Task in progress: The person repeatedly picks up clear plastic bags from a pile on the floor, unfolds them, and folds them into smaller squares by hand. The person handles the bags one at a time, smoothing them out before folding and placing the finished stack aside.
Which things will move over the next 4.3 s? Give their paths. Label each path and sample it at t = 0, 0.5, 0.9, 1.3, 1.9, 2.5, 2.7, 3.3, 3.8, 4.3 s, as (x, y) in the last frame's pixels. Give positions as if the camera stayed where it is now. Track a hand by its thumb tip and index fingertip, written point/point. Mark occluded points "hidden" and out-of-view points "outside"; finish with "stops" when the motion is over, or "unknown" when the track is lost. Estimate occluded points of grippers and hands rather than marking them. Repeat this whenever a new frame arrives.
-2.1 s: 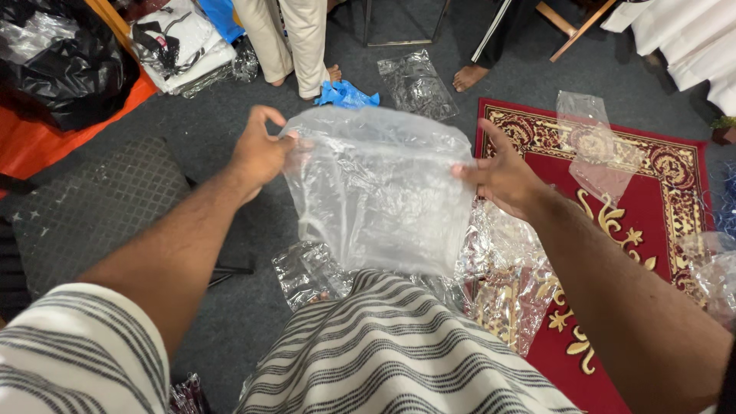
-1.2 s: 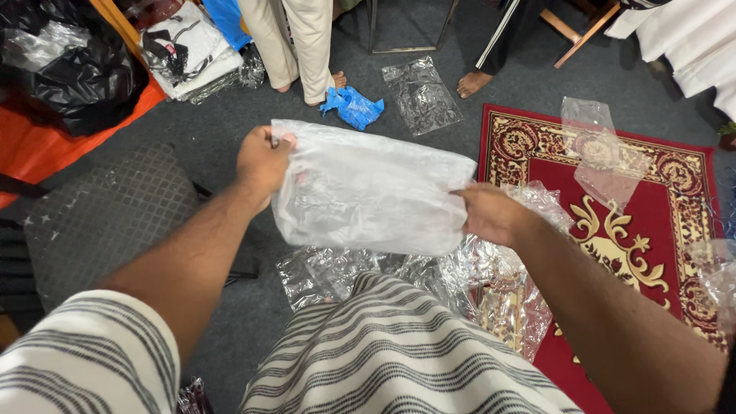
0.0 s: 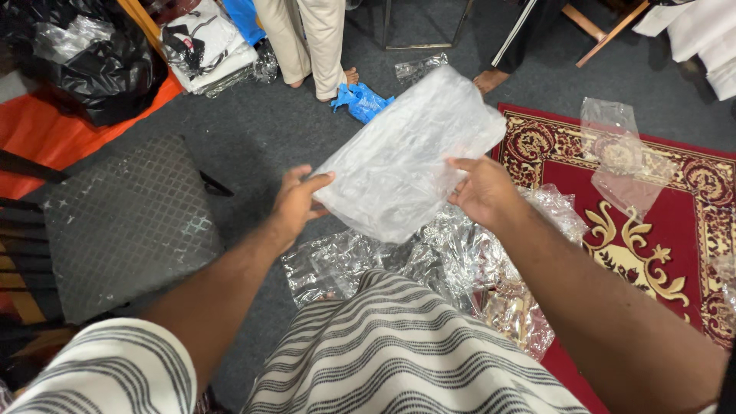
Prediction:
frosted white plastic bag: (408, 155) (426, 163) (436, 143) (408, 143) (266, 45) outside outside outside outside outside
left hand: (330, 174)/(308, 165) (404, 165)/(403, 155) (401, 151)/(405, 132) (354, 132)/(361, 132) (202, 17)/(235, 38) outside/(93, 11) outside/(61, 2) outside outside outside
right hand: (450, 161)/(450, 155) (472, 148)/(456, 150) (473, 158)/(465, 150) (465, 109)/(438, 109) (298, 35)/(298, 35) outside outside outside outside outside

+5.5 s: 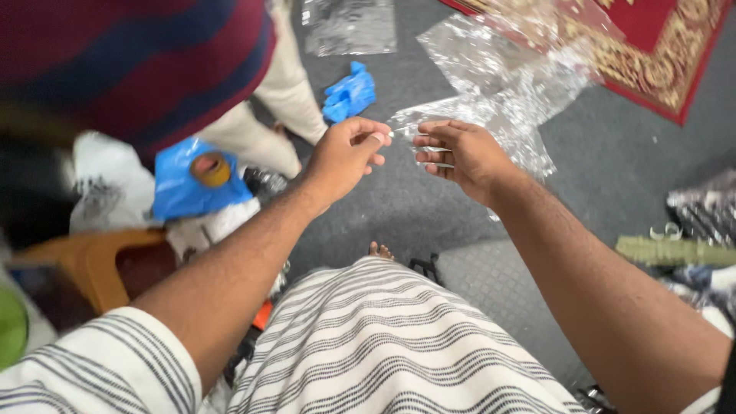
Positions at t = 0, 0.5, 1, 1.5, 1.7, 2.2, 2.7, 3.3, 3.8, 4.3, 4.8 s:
left hand: (377, 137)/(382, 135) (512, 69)/(512, 75) outside outside outside outside outside outside outside outside outside
right hand: (431, 129)/(420, 130) (556, 70)/(542, 76) outside outside outside outside outside outside outside outside outside

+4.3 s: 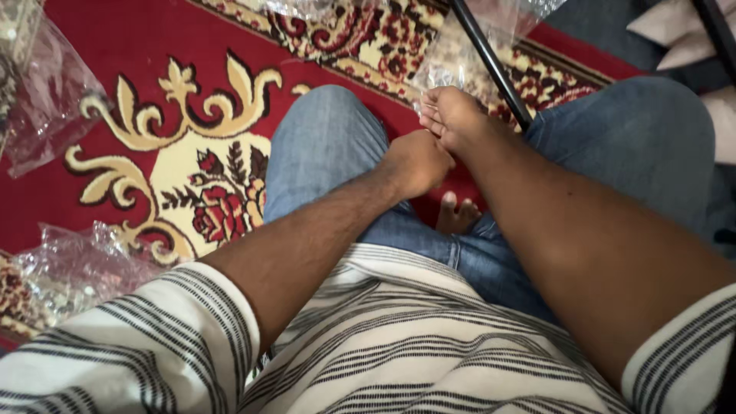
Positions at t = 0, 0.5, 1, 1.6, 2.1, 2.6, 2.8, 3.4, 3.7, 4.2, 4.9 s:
large clear plastic bag: (483, 48) outside outside outside hidden hidden hidden hidden hidden hidden hidden
left hand: (448, 163)/(436, 170) (441, 128)/(436, 135) (422, 107)/(421, 112) (404, 87)/(400, 64) (376, 48)/(359, 24) unknown
right hand: (433, 94)/(426, 98) (451, 88)/(452, 97) (448, 82)/(452, 91) (429, 67)/(431, 68) (403, 16)/(392, 31) unknown

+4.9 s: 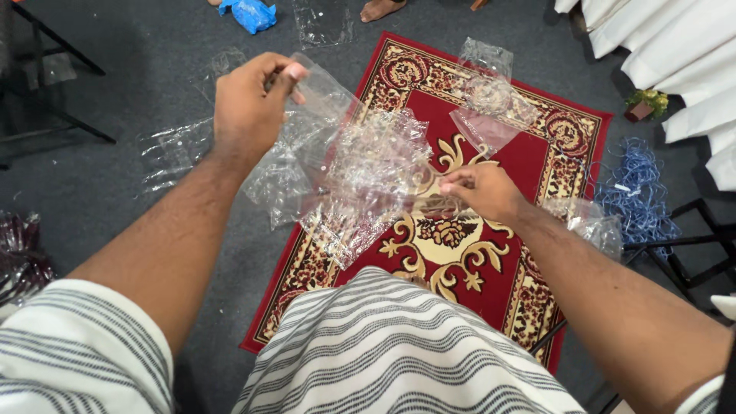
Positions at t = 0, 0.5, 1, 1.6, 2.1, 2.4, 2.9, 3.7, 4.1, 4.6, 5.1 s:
large clear plastic bag: (362, 155) (397, 124) (454, 111) (517, 126) (472, 139) (462, 153) (414, 154) (440, 121) (440, 122) (449, 126) (447, 152)
left hand: (302, 70)/(305, 72) (362, 57)/(325, 14) (381, 118)/(370, 111) (441, 94)/(447, 81) (398, 113)/(383, 105) (399, 127)/(380, 109) (381, 98)/(372, 100) (346, 51)/(395, 98) (410, 117)/(407, 116) (401, 134)/(408, 109) (385, 132)/(387, 125)
right hand: (442, 190)/(440, 184) (436, 139)/(429, 128) (522, 109)/(513, 97) (622, 86)/(611, 75) (554, 137)/(558, 115) (541, 124)/(540, 99) (506, 148)/(502, 120) (506, 104)/(496, 108) (498, 115)/(489, 120) (511, 129)/(501, 117) (508, 122)/(485, 109)

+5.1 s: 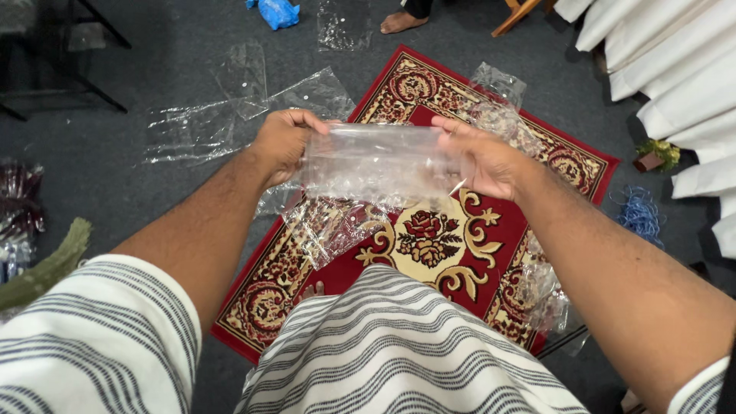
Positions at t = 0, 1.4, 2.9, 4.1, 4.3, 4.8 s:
large clear plastic bag: (385, 163) (106, 113) outside outside outside outside
left hand: (326, 135)/(328, 128) outside outside outside outside outside
right hand: (443, 143)/(432, 127) (54, 74)/(64, 78) outside outside outside outside

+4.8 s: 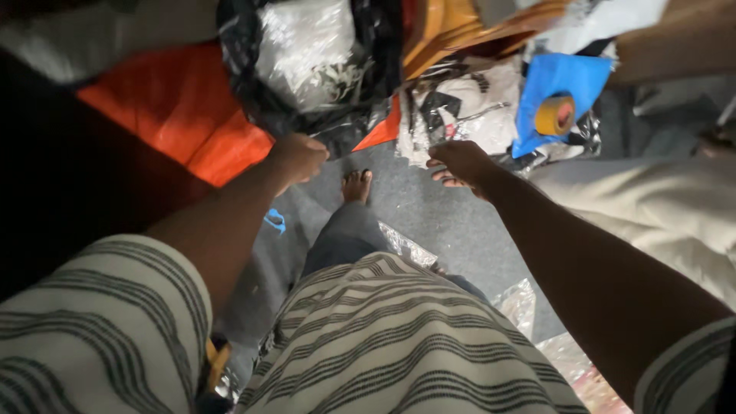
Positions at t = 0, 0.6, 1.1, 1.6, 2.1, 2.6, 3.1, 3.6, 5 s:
clear plastic bag: (408, 246) (408, 246) (408, 246) (408, 246) (426, 377) (423, 394) (499, 385) (598, 385) outside
left hand: (326, 153)/(322, 162) (396, 226)/(396, 224) (509, 309)/(500, 297) (574, 309)/(565, 301) (611, 392)/(607, 388) outside outside/(624, 411) outside outside
right hand: (434, 152)/(430, 158) (553, 274)/(541, 267) (585, 357)/(574, 349) (548, 405)/(546, 404) (493, 405)/(495, 405) outside outside outside outside

